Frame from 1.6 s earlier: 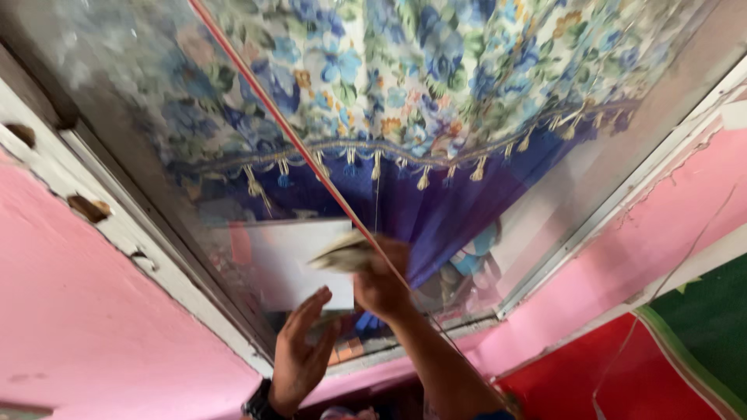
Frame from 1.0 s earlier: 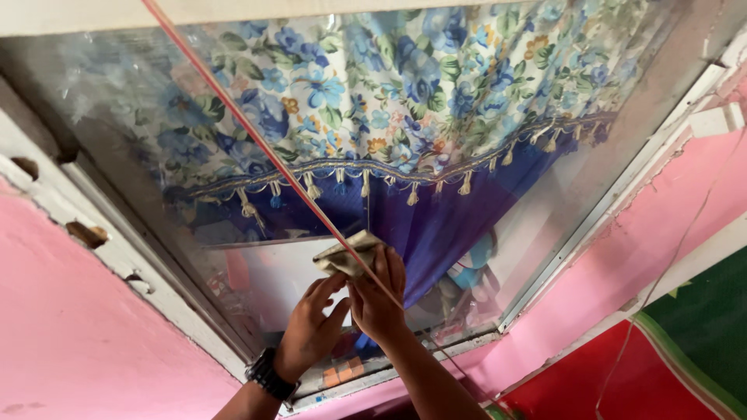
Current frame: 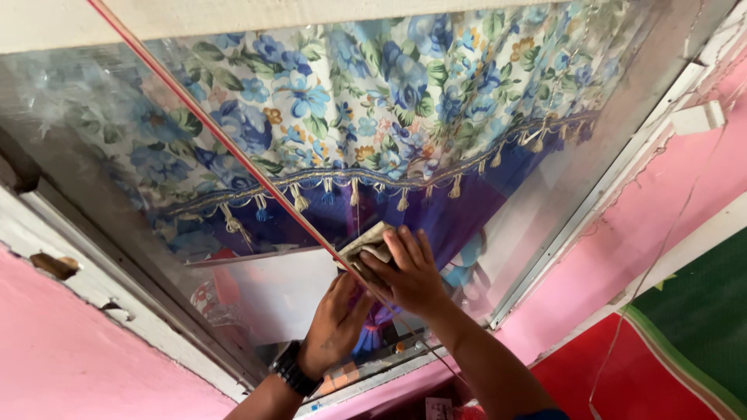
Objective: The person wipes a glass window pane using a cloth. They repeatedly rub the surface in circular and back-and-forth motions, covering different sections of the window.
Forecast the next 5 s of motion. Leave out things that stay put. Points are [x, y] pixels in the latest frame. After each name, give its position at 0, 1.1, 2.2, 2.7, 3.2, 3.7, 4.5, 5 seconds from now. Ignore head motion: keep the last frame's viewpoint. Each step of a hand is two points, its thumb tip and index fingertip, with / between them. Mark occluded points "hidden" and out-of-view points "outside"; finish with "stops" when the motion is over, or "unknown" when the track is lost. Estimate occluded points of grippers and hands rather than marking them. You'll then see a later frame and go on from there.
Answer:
beige cleaning cloth: [369, 253] [693, 39] [561, 204] [518, 242] [440, 257] [413, 261] [374, 280] [391, 135]
left hand: [370, 293]/[370, 271] [308, 293]/[304, 280] [298, 300]/[295, 289] [280, 320]/[278, 310] [319, 342]/[319, 333] [330, 347]/[328, 340] [326, 363]/[323, 353] [301, 375]/[301, 367]
right hand: [365, 276]/[365, 252] [667, 42]/[737, 10] [550, 196]/[555, 193] [504, 247]/[525, 233] [436, 264]/[443, 251] [405, 279]/[412, 263] [375, 287]/[370, 278] [387, 176]/[403, 134]

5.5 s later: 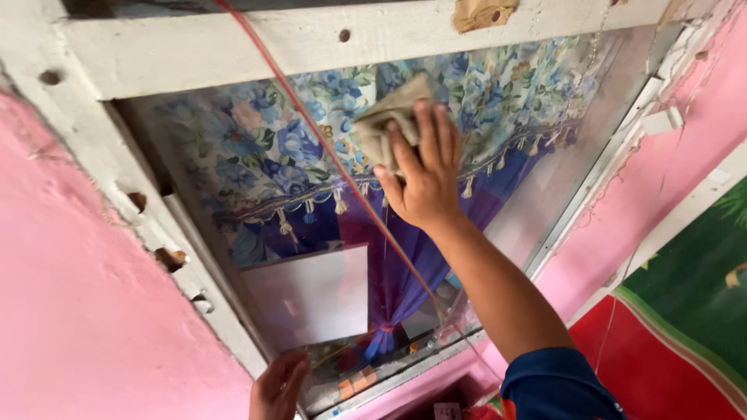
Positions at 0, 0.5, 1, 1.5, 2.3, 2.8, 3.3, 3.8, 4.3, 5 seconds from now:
beige cleaning cloth: [393, 124] [369, 129] [351, 219] [336, 259] [383, 278] [453, 258] [495, 276] [508, 263] [469, 285] [488, 276]
left hand: [302, 366]/[301, 357] [296, 386]/[297, 376] [284, 402]/[285, 388] [328, 325]/[316, 290] [369, 310]/[367, 286] [362, 345]/[358, 328] [366, 360]/[361, 342] [382, 366]/[377, 353] [378, 379]/[370, 373] [376, 383]/[371, 369]
right hand: [394, 152]/[408, 111] [364, 163]/[376, 118] [361, 225]/[371, 199] [368, 271]/[362, 236] [380, 300]/[386, 278] [435, 265]/[451, 257] [501, 268]/[503, 269] [500, 264]/[511, 264] [476, 289]/[485, 289] [489, 276]/[496, 274]

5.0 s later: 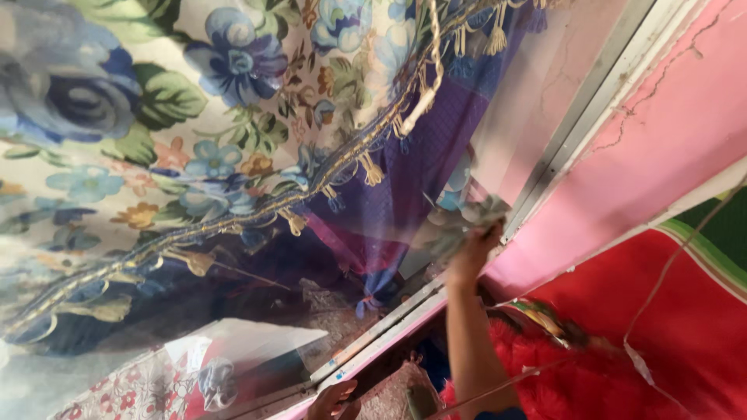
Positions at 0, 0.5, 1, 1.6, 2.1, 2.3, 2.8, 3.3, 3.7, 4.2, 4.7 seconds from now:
beige cleaning cloth: [479, 225] [415, 254] [202, 406] [247, 419] outside [258, 398] [249, 403] [328, 348] [297, 378] [390, 312] [411, 312]
left hand: [357, 401]/[351, 378] outside/[333, 400] outside outside outside outside outside outside outside outside outside/[345, 418]
right hand: [479, 227]/[491, 215] [404, 264]/[412, 252] outside/[195, 416] outside/[240, 412] outside [257, 406]/[258, 391] [236, 419]/[269, 379] [312, 363]/[345, 328] [277, 399]/[309, 363] [381, 313]/[404, 297] [405, 308]/[428, 303]

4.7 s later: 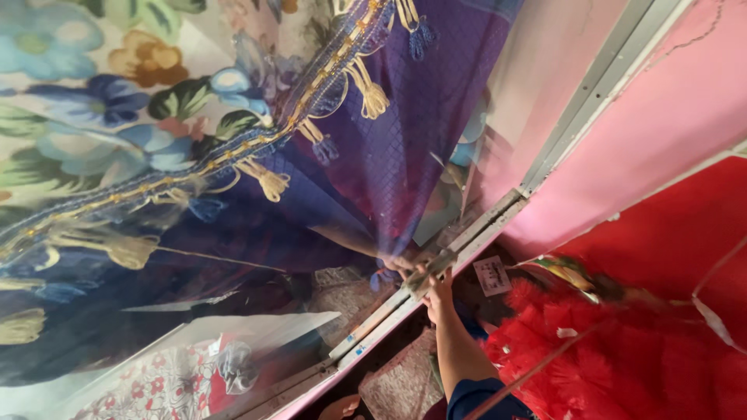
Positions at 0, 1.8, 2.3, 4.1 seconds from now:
beige cleaning cloth: [430, 272] [348, 319] [318, 338] [367, 304]
right hand: [423, 267]/[447, 262] [339, 325]/[367, 308] [302, 350]/[331, 327] [366, 295]/[383, 287]

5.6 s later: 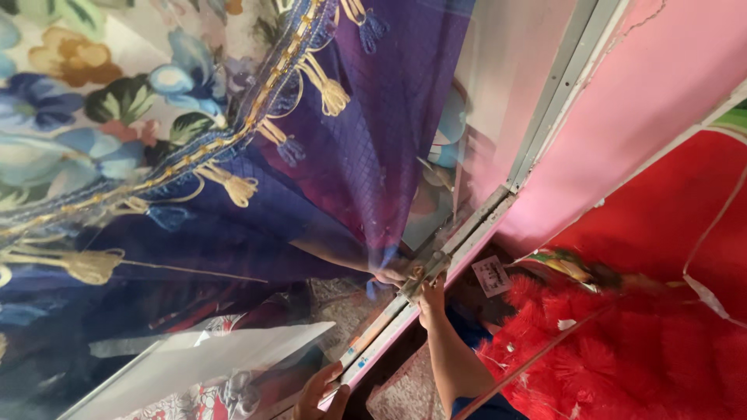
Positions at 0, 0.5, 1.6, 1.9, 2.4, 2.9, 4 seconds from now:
beige cleaning cloth: [426, 274] [406, 231] [442, 172] outside [334, 138] outside outside
left hand: [345, 383]/[335, 361] [365, 377]/[357, 355] [330, 402]/[318, 376] outside/[303, 399] outside outside outside
right hand: [420, 278]/[432, 266] [388, 262]/[412, 236] [402, 202]/[432, 157] outside [287, 228]/[320, 165] outside outside

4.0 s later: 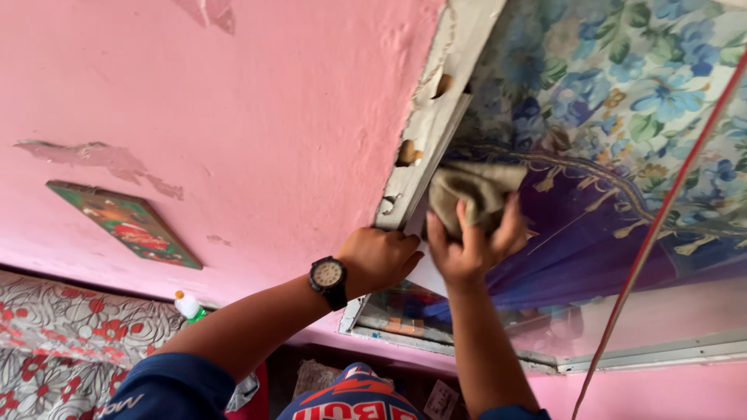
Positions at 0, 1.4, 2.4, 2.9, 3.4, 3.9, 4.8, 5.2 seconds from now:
beige cleaning cloth: [473, 196] [563, 87] [509, 92] [591, 117] [519, 156] [473, 217] [488, 203] [488, 193]
left hand: [419, 256]/[406, 253] [409, 268]/[396, 262] [404, 273]/[397, 263] [407, 273]/[403, 259] [423, 275]/[421, 260] [460, 296]/[467, 250] [498, 271]/[487, 219] [488, 263]/[479, 214]
right hand: [433, 212]/[465, 198] [494, 130]/[536, 82] [459, 128]/[495, 64] [555, 125]/[638, 52] [467, 169]/[505, 126] [475, 248]/[490, 214] [463, 336]/[491, 308] [457, 335]/[481, 309]

